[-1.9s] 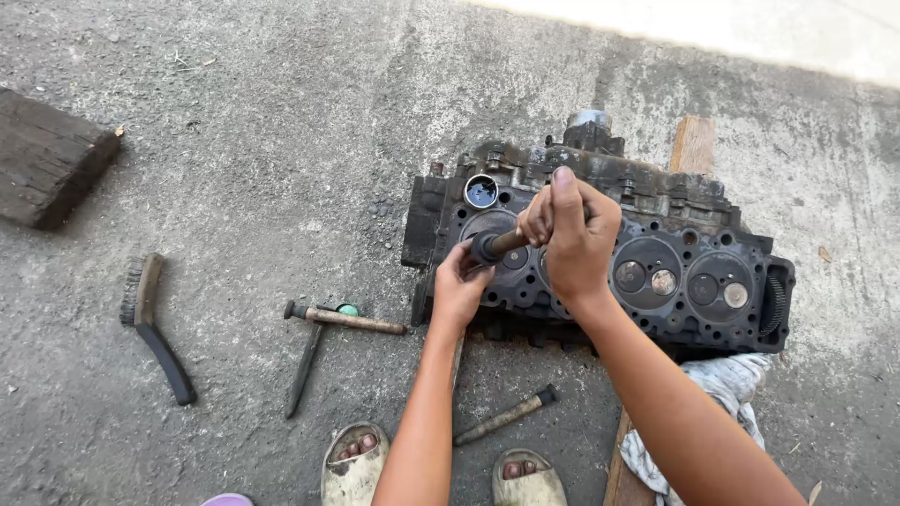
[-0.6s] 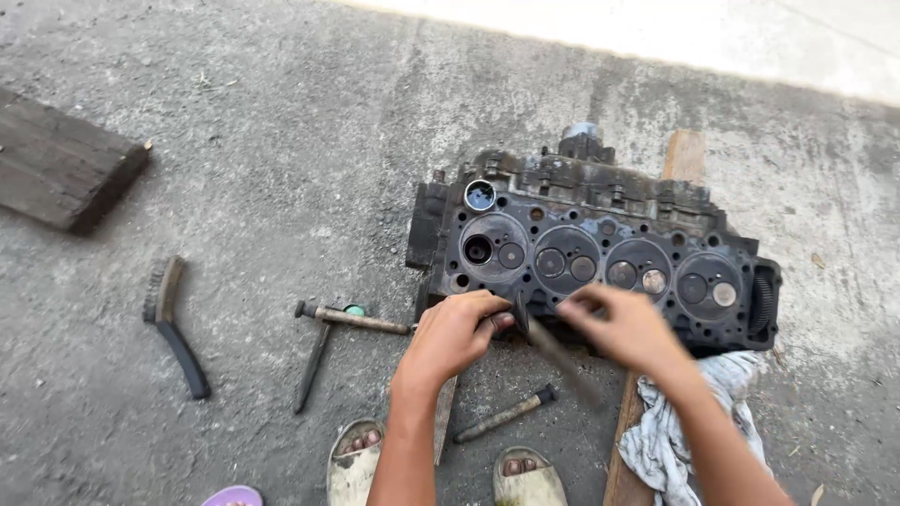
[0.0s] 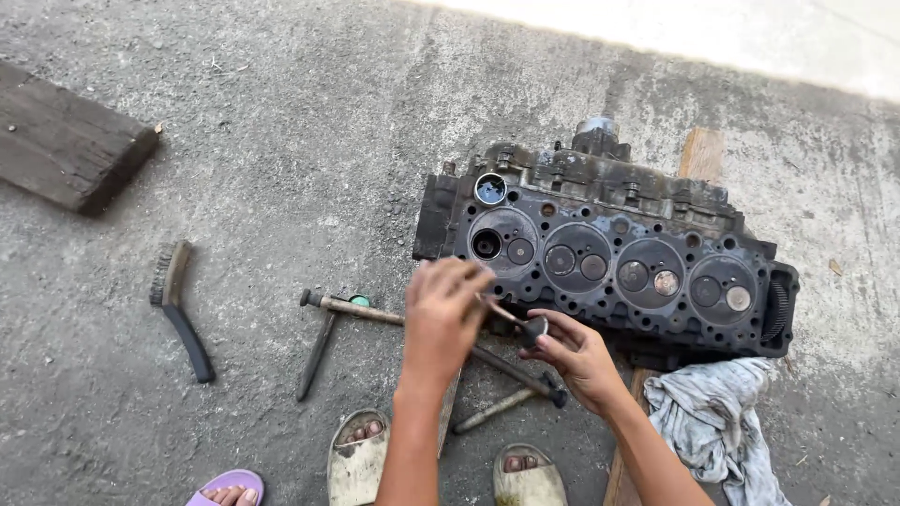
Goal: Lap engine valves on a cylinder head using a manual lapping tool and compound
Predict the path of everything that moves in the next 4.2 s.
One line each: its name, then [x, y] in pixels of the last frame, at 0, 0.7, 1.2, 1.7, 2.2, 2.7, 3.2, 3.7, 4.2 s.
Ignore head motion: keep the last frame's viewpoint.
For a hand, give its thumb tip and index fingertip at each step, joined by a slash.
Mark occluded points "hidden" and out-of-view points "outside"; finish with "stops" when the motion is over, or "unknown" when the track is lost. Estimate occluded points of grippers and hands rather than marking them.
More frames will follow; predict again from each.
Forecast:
dark steel engine valve: [509, 318] [452, 292] [451, 289] [445, 284] [453, 278] [467, 261] [472, 267] [477, 275] [488, 271]
thin applicator stick: hidden hidden [504, 183] [513, 191] [522, 198] [521, 247] [520, 307] [527, 304] [536, 302]
left hand: [493, 299]/[494, 275] [461, 279]/[464, 275] [456, 274]/[458, 271] [448, 269]/[450, 266] [453, 263]/[456, 256] [470, 245]/[469, 238] [475, 247]/[472, 239] [473, 251]/[471, 241] [478, 257]/[475, 234]
right hand: [540, 339]/[534, 312] [524, 214]/[525, 198] [513, 187]/[518, 180] [519, 193]/[520, 190] [532, 199]/[530, 203] [550, 271]/[546, 272] [541, 315]/[534, 318] [548, 313]/[540, 315] [552, 313]/[547, 313]

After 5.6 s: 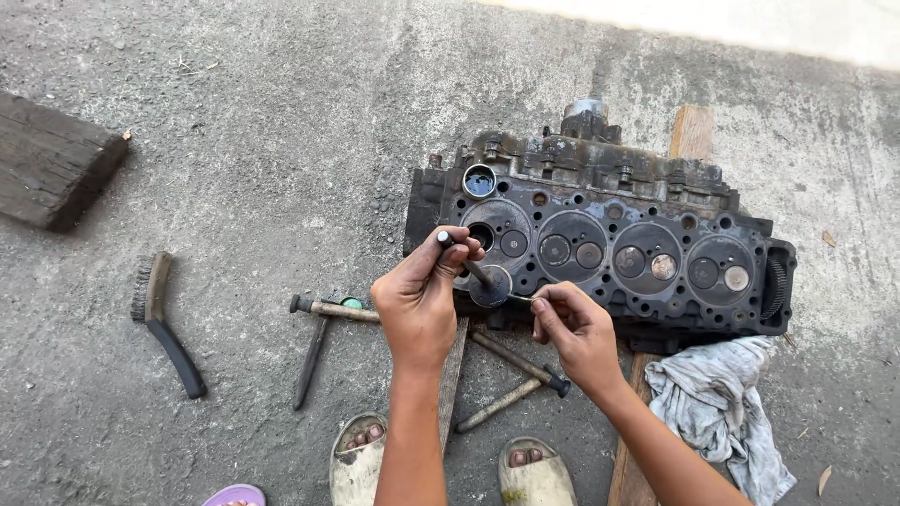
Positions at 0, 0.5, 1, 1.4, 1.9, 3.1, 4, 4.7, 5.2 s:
thin applicator stick: [520, 298] [524, 297] [527, 303] [527, 304] [543, 255] [496, 188] [523, 289] stops
left hand: [461, 242]/[468, 232] [469, 243]/[477, 236] [467, 246]/[476, 237] [468, 247]/[473, 231] [467, 246]/[466, 229] [439, 243]/[445, 235] [438, 241]/[453, 232] [448, 243]/[461, 237] [448, 241]/[464, 232]
right hand: [541, 304]/[534, 306] [541, 303]/[535, 305] [546, 304]/[540, 304] [543, 311]/[541, 309] [553, 261]/[551, 262] [501, 192]/[503, 189] [545, 294]/[538, 292] stops

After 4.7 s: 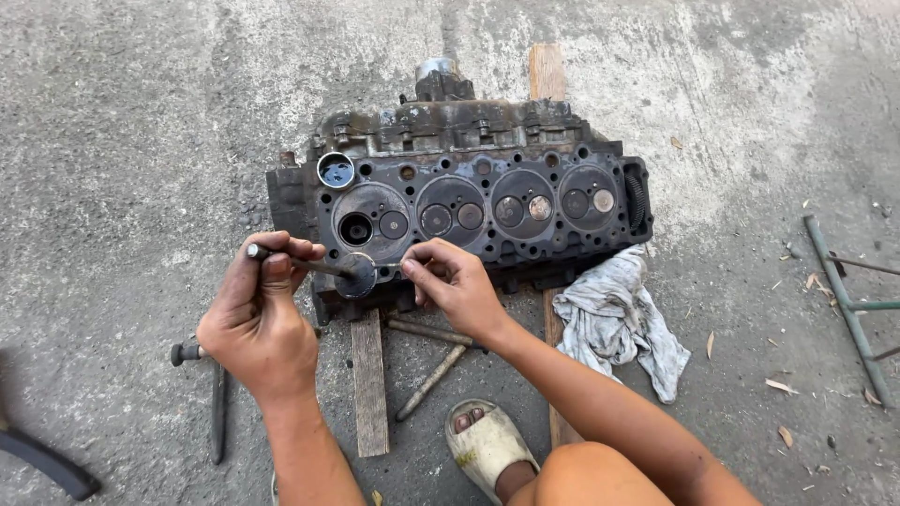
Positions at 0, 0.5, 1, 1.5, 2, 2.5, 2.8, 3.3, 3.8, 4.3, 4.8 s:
dark steel engine valve: [311, 264] [307, 265] [304, 268] [304, 270] [303, 271] [302, 274] [301, 274] [283, 266] stops
thin applicator stick: [390, 264] [390, 269] [392, 273] [394, 279] [392, 279] [391, 276] [381, 245] [368, 203] [357, 172] [365, 216] [375, 283]
left hand: [269, 248]/[284, 238] [265, 248]/[281, 233] [261, 248]/[280, 235] [260, 250]/[281, 236] [259, 253]/[280, 239] [254, 254]/[278, 240] [259, 255]/[283, 240] [257, 257]/[269, 238] [251, 249]/[279, 234] [239, 248]/[271, 230] [238, 252]/[269, 235]
right hand: [409, 264]/[404, 265] [408, 267]/[404, 265] [409, 271]/[405, 268] [411, 279]/[407, 276] [412, 279]/[407, 279] [408, 274]/[405, 272] [414, 239]/[409, 237] [338, 161]/[333, 167] [367, 172]/[365, 168] [401, 244]/[394, 242] [397, 278]/[391, 279]

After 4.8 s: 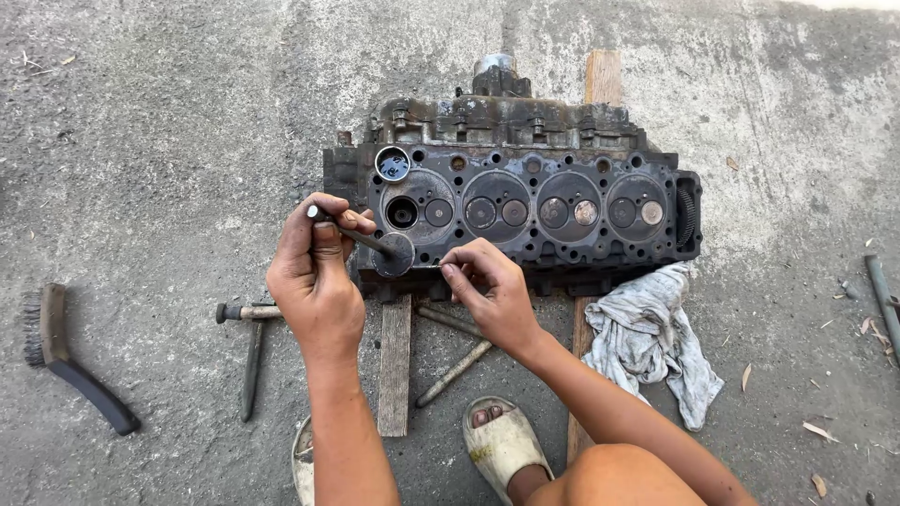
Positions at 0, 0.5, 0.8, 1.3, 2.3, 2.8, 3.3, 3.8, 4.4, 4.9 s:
thin applicator stick: [427, 267] [431, 256] [428, 266] [431, 264] [439, 230] [424, 194] [412, 166] [430, 262] [424, 272] [428, 271]
left hand: [316, 218]/[345, 206] [315, 218]/[344, 209] [316, 220]/[345, 208] [315, 220]/[344, 209] [319, 222]/[346, 203] [309, 224]/[318, 205] [303, 221]/[311, 205] [307, 228]/[313, 210] stops
right hand: [448, 265]/[443, 265] [451, 255]/[446, 255] [448, 261]/[445, 259] [449, 261]/[449, 260] [453, 227]/[453, 226] [412, 160]/[412, 160] [424, 163]/[421, 161] [451, 266]/[447, 260] [446, 273]/[441, 273] [448, 272]/[444, 272]

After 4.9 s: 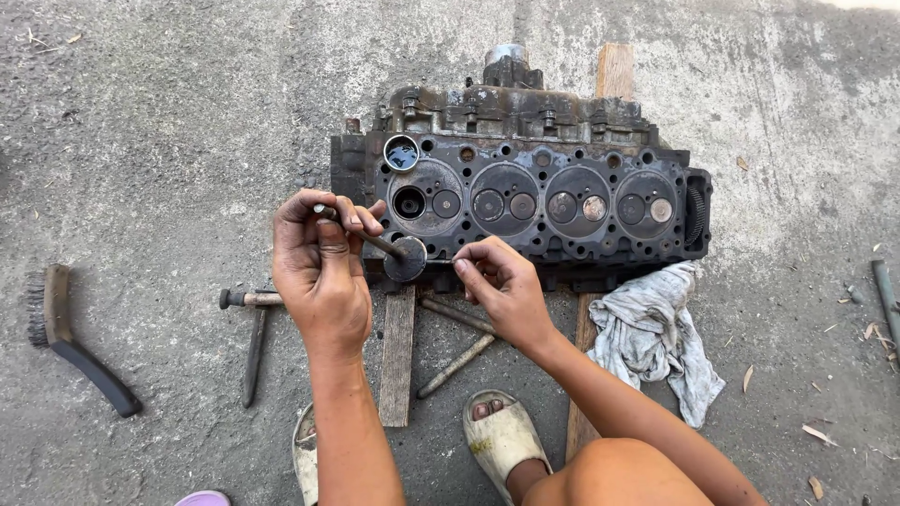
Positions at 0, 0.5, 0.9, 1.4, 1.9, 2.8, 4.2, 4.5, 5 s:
dark steel engine valve: [367, 236] [374, 240] [368, 239] [370, 240] [363, 246] [345, 242] [346, 248] stops
left hand: [323, 216]/[331, 200] [330, 219]/[337, 203] [323, 219]/[331, 202] [326, 219]/[333, 202] [327, 222]/[338, 208] [296, 222]/[302, 205] stops
right hand: [461, 263]/[456, 263] [462, 255]/[458, 252] [456, 272]/[456, 269] [460, 256]/[459, 254] [430, 155]/[429, 157] [449, 234]/[446, 228] [445, 265]/[442, 263] stops

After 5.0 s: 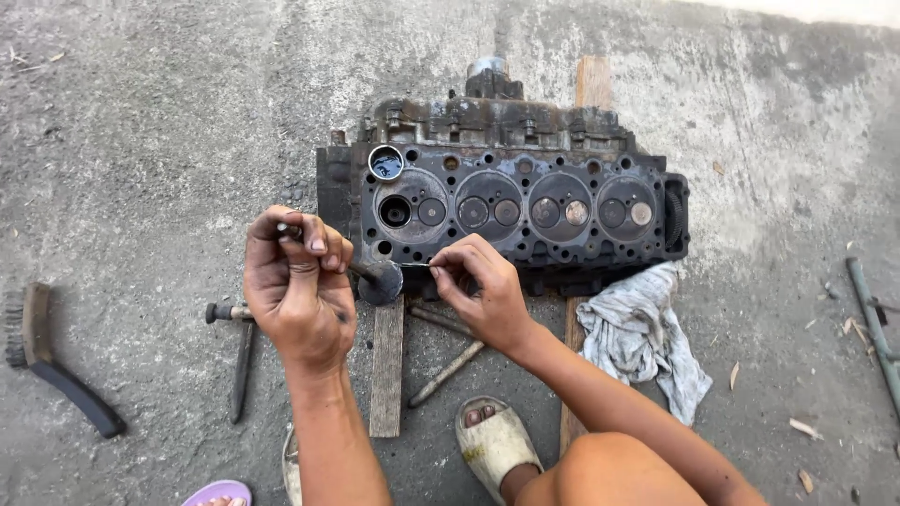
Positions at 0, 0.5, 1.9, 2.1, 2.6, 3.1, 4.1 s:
thin applicator stick: [415, 264] [416, 274] [417, 264] [416, 277] [410, 280] [406, 282] [414, 276]
right hand: [436, 266]/[433, 264] [435, 272]/[434, 270] [436, 264]/[432, 262] [434, 274]/[431, 274] [430, 279]/[425, 277] [425, 282]/[421, 280] [433, 277]/[429, 276]

